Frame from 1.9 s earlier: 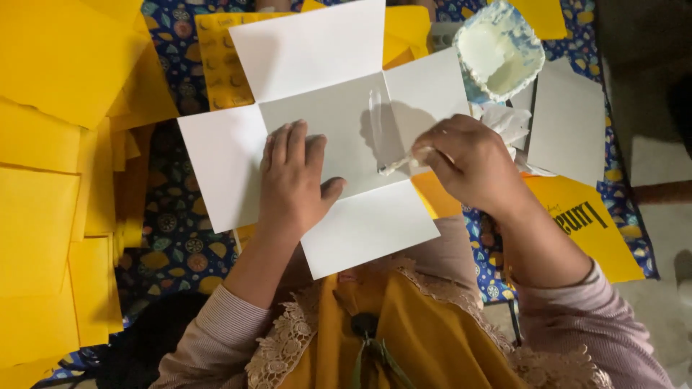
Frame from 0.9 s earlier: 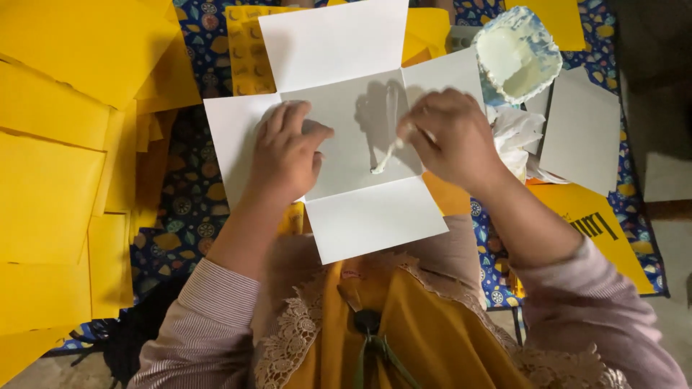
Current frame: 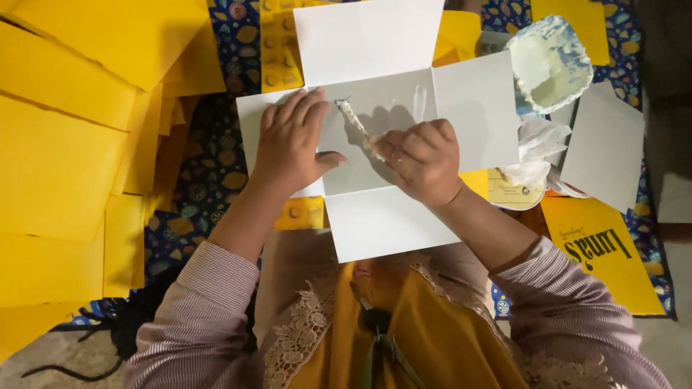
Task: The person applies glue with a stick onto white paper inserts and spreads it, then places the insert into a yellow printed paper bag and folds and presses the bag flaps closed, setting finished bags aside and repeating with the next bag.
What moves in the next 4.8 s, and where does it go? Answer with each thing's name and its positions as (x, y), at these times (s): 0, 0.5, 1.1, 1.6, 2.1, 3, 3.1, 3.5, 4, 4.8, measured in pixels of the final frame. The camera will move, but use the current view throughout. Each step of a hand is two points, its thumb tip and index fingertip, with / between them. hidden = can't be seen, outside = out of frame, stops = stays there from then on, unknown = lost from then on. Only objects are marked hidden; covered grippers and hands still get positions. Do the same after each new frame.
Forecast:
glue-coated applicator stick: (356, 125) (350, 139) (389, 192) (363, 126) (383, 98) (592, 100) (591, 106) (579, 109) (565, 115) (565, 115)
left hand: (341, 166)/(329, 106) (338, 183)/(311, 78) (337, 182)/(312, 78) (342, 184)/(316, 83) (342, 182)/(321, 87) (340, 180)/(321, 83) (339, 178)/(322, 81) (339, 179)/(321, 80) (336, 185)/(315, 85) (254, 114)/(219, 56)
right hand: (379, 146)/(376, 146) (364, 175)/(358, 163) (405, 189)/(403, 193) (379, 90)/(377, 91) (407, 101)/(400, 104) (630, 113)/(635, 92) (613, 108)/(622, 87) (598, 120)/(629, 89) (539, 122)/(495, 78) (376, 166)/(384, 98)

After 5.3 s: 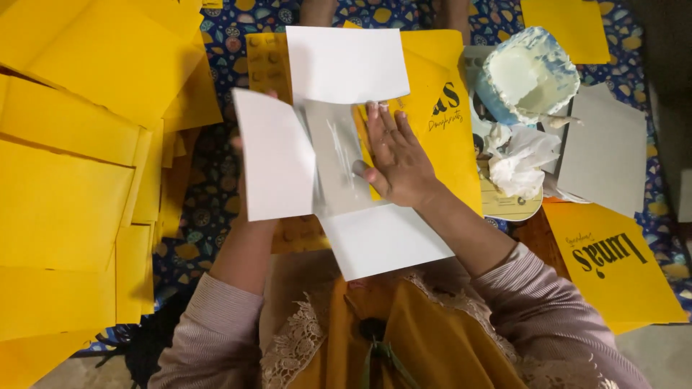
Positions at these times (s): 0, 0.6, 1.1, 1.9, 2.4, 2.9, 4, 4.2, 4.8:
yellow paper bag with white inner flaps: (362, 155) (358, 156) (358, 158) (361, 150) (357, 159) (362, 161) (361, 168) stops
glue-coated applicator stick: (546, 118) (546, 118) (546, 118) (546, 118) (546, 118) (557, 85) (515, 75) (520, 60) (575, 45)
left hand: (216, 151)/(247, 126) (291, 187)/(272, 134) (352, 166)/(349, 142) (385, 174)/(376, 127) (393, 156)/(381, 135) (392, 159)/(386, 121) stops
right hand: (367, 181)/(369, 115) (354, 190)/(356, 121) (378, 174)/(387, 105) (505, 106)/(474, 69) (557, 144)/(587, 111) (601, 70)/(592, 71) (562, 62)/(556, 59) (577, 45)/(570, 39) (598, 34)/(594, 35)

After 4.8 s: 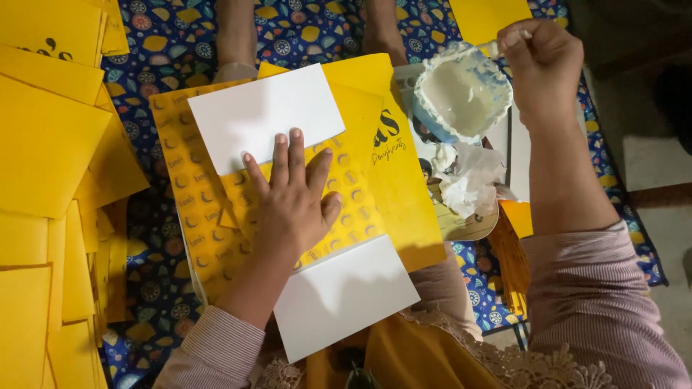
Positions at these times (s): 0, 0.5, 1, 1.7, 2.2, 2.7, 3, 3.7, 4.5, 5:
glue-coated applicator stick: (489, 49) (370, 97) (342, 83) (327, 54) (257, 74) (196, 100) (193, 91) (209, 115) (227, 152) (261, 117)
left hand: (338, 191)/(323, 149) (337, 187)/(322, 147) (333, 187)/(322, 147) (331, 188)/(319, 147) (332, 190)/(319, 147) (330, 191)/(318, 149) (331, 192)/(319, 148) (332, 189)/(319, 146) (329, 187)/(308, 158) (329, 188)/(310, 148)
right hand: (507, 36)/(504, 38) (395, 78)/(389, 77) (359, 53)/(353, 56) (344, 37)/(342, 40) (269, 56)/(264, 59) (207, 85)/(199, 86) (221, 75)/(212, 77) (221, 83)/(214, 87) (253, 154)/(251, 153) (287, 108)/(281, 111)

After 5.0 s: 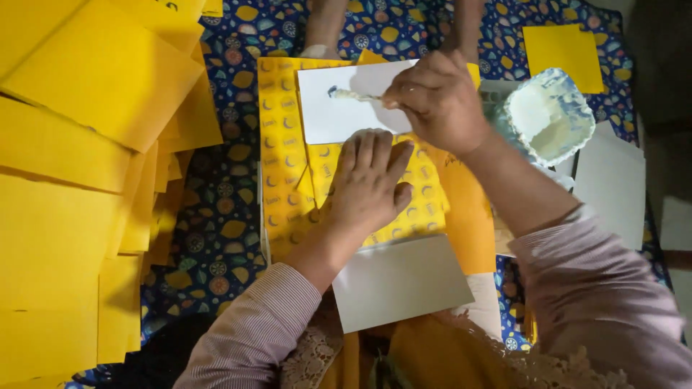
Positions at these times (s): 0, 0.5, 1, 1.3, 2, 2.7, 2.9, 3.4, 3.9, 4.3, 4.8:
yellow paper bag with white inner flaps: (376, 189) (379, 189) (373, 187) (369, 186) (364, 178) (367, 176) (362, 179) (366, 186) (367, 172) (368, 176) (370, 178)
glue-coated applicator stick: (368, 98) (466, 106) (451, 35) (600, 101) (570, 160) stops
crumpled white tissue: (535, 198) (535, 198) (535, 198) (535, 198) (535, 198) (535, 198) (535, 198) (535, 198) (496, 209) (301, 193) (453, 169)
left hand: (408, 183)/(402, 140) (407, 182)/(399, 149) (406, 181)/(399, 148) (407, 183)/(399, 146) (396, 197)/(385, 151) (389, 213)/(384, 211) (386, 235)/(375, 224) (343, 179)/(336, 138) (314, 155)/(335, 130) (300, 148)/(331, 137) (322, 165)/(342, 138)
right hand: (394, 95)/(389, 97) (495, 94)/(491, 94) (477, 26)/(472, 31) (619, 115)/(624, 104) (376, 63)/(380, 23) (369, 136)/(360, 143) (349, 181)/(345, 140) (362, 205)/(359, 141) (496, 220)/(506, 206) (322, 193)/(309, 189) (469, 175)/(467, 166)

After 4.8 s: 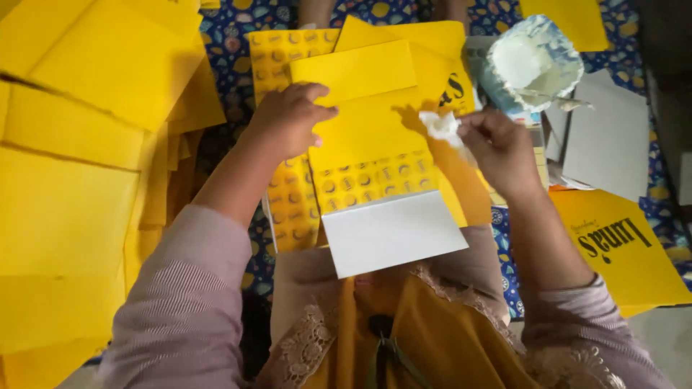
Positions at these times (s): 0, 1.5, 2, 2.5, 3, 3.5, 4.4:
yellow paper bag with white inner flaps: (368, 149) (377, 151) (382, 148) (382, 147) (386, 147) (370, 153) (355, 157)
crumpled white tissue: (443, 128) (454, 170) (338, 177) (346, 193) (436, 154) (507, 173) (508, 189)
left hand: (320, 140)/(338, 113) (323, 141)/(334, 111) (317, 132)/(337, 112) (327, 131)/(339, 112) (332, 138)/(344, 111) (359, 142)/(339, 114) (371, 146)/(393, 129)
right hand: (462, 134)/(459, 126) (450, 153)/(460, 135) (330, 161)/(314, 156) (335, 169)/(325, 172) (449, 132)/(433, 120) (528, 161)/(525, 146) (557, 160)/(575, 147)

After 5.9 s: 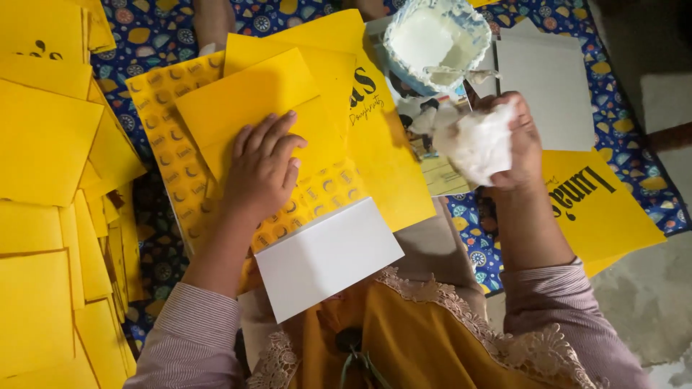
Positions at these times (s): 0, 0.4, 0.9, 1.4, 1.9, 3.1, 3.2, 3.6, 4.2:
yellow paper bag with white inner flaps: (281, 175) (282, 173) (272, 151) (272, 146) (272, 149) (277, 140) (283, 140) stops
glue-coated applicator stick: (465, 73) (465, 73) (465, 73) (492, 51) (514, 57) (378, 119) (365, 131) (372, 137) (401, 147)
crumpled white tissue: (478, 140) (470, 172) (454, 153) (475, 124) (482, 124) (368, 118) (427, 124) (427, 122) (411, 143)
left hand: (295, 159)/(302, 144) (295, 158)/(299, 143) (303, 164)/(290, 126) (304, 162)/(302, 137) (327, 207)/(303, 130) (352, 143)/(325, 124) (352, 143)/(334, 129) (335, 141)/(335, 133) (350, 161)/(330, 155)
right hand: (504, 135)/(500, 105) (479, 141)/(480, 135) (474, 95)/(502, 59) (501, 54)/(503, 47) (559, 81)/(533, 81) (434, 103)/(412, 102) (423, 108)/(397, 104) (433, 115)/(402, 109) (452, 115)/(431, 124)

